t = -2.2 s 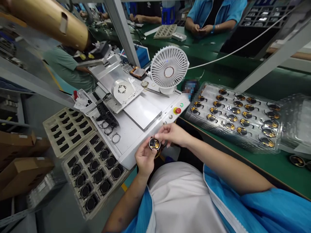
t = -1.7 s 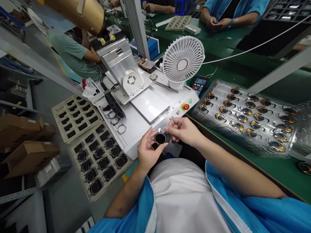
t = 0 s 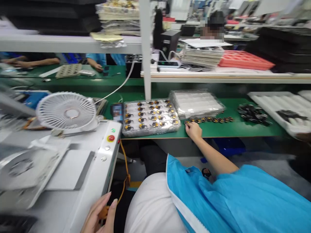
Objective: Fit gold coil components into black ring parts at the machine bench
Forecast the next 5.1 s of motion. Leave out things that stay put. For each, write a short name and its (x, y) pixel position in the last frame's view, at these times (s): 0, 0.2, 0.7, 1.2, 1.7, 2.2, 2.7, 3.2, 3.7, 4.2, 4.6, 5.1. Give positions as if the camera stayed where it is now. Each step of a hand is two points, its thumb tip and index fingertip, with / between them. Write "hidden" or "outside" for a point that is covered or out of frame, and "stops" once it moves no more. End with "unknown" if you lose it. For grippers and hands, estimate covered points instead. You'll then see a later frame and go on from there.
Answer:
black ring part: hidden hidden outside outside outside (40, 121) (90, 152) (123, 173) (117, 187) (118, 193) (119, 195) (111, 204)
round gold coil component: (128, 116) (128, 116) (128, 116) (128, 116) (128, 116) (128, 116) (128, 116) (128, 116) (128, 116) (123, 139) (116, 174) (91, 188)
left hand: (115, 203)/(110, 198) outside outside outside unknown

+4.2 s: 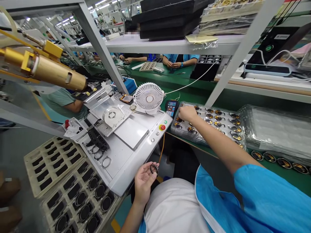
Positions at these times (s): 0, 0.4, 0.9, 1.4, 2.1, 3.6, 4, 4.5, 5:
black ring part: (154, 169) (157, 171) (149, 173) (161, 172) (160, 174) (149, 170) (149, 171) (149, 168) (144, 164)
round gold coil component: (172, 133) (162, 154) (144, 153) (151, 150) (157, 152) (150, 170) (150, 170) (149, 168) (144, 164)
left hand: (153, 174)/(151, 164) (155, 179)/(155, 157) (148, 180)/(144, 156) (165, 181)/(155, 158) (161, 180)/(156, 158) (153, 179)/(145, 163) (152, 179)/(144, 164) (153, 173)/(143, 163) (149, 169)/(137, 156)

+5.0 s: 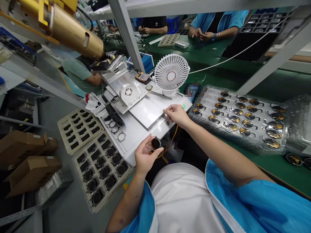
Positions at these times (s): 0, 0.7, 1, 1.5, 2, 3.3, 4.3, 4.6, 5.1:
black ring part: (156, 144) (159, 143) (191, 133) (272, 149) (271, 148) (271, 148) (304, 167) (301, 164) outside
round gold coil component: (156, 144) (159, 143) (191, 133) (272, 149) (271, 148) (271, 148) hidden hidden hidden
left hand: (161, 149)/(151, 134) (164, 148)/(154, 135) (175, 153)/(168, 137) (185, 155)/(185, 145) (179, 156)/(176, 152) (181, 161)/(178, 158) (185, 170)/(181, 169) (212, 169)/(208, 163) (305, 188)/(308, 181)
right hand: (159, 112)/(167, 115) (159, 142)/(164, 143) (194, 133)/(198, 135) (273, 153)/(267, 150) outside outside (310, 166)/(307, 165) (310, 164)/(308, 165) outside

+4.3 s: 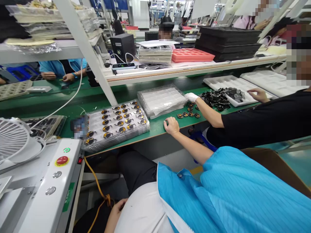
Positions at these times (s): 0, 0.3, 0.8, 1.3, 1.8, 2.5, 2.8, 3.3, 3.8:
black ring part: (167, 122) (166, 122) (180, 115) (178, 119) (177, 120) (175, 120) (177, 120) (177, 122) (173, 121)
grey round pad: hidden hidden hidden (200, 95) (199, 96) (178, 116) (178, 116) (179, 118) (175, 117)
left hand: (132, 203)/(131, 205) (140, 174)/(140, 170) (169, 133)/(168, 129) (181, 118)/(178, 111) (180, 120)/(179, 119) (177, 121)/(177, 114) (179, 117)/(177, 115) stops
right hand: (165, 121)/(165, 121) (164, 121)/(165, 121) (181, 108)/(178, 110) (196, 96)/(199, 97) (198, 100)/(199, 98) (177, 120)/(177, 118) (196, 103)/(195, 103) (209, 99)/(216, 96) (208, 94)/(208, 95)

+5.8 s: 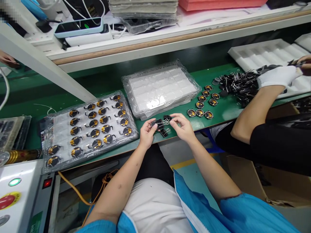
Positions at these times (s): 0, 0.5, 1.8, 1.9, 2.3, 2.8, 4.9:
black ring part: (158, 124) (153, 125) (178, 117) (196, 106) (214, 113) (183, 85) (176, 86)
grey round pad: (157, 124) (153, 125) (178, 117) (196, 106) (214, 113) (183, 85) (176, 86)
black binder clip: (161, 123) (157, 126) (173, 119) (191, 104) (212, 110) (180, 82) (173, 83)
black binder clip: (167, 118) (168, 117) (182, 116) (200, 107) (216, 116) (186, 88) (178, 89)
black binder clip: (164, 133) (164, 133) (164, 133) (164, 133) (164, 130) (161, 129) (159, 125)
left hand: (157, 125)/(156, 121) (155, 123)/(156, 125) (160, 126)/(162, 122) (165, 129)/(163, 122) (168, 133)/(166, 128) (166, 130)/(164, 127) (164, 125)/(162, 122)
right hand: (169, 122)/(170, 125) (168, 119)/(169, 115) (186, 113)/(189, 113) (203, 107)/(205, 110) (218, 117)/(219, 120) (187, 93)/(186, 97) (212, 78)/(213, 79)

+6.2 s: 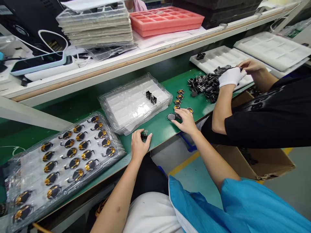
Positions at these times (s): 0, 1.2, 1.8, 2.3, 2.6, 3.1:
black ring with gold coil insert: (171, 118) (139, 136) stops
grey round pad: (171, 116) (138, 136) stops
left hand: (150, 134)/(145, 131) (136, 134)/(136, 133) (138, 133)/(137, 132) (141, 134)/(139, 133) (140, 134)/(138, 132) (142, 135)/(141, 136)
right hand: (173, 120)/(173, 113) (147, 134)/(151, 135) (149, 135)/(152, 132) (146, 135)/(153, 127) (146, 133)/(152, 126) (197, 93)/(200, 84)

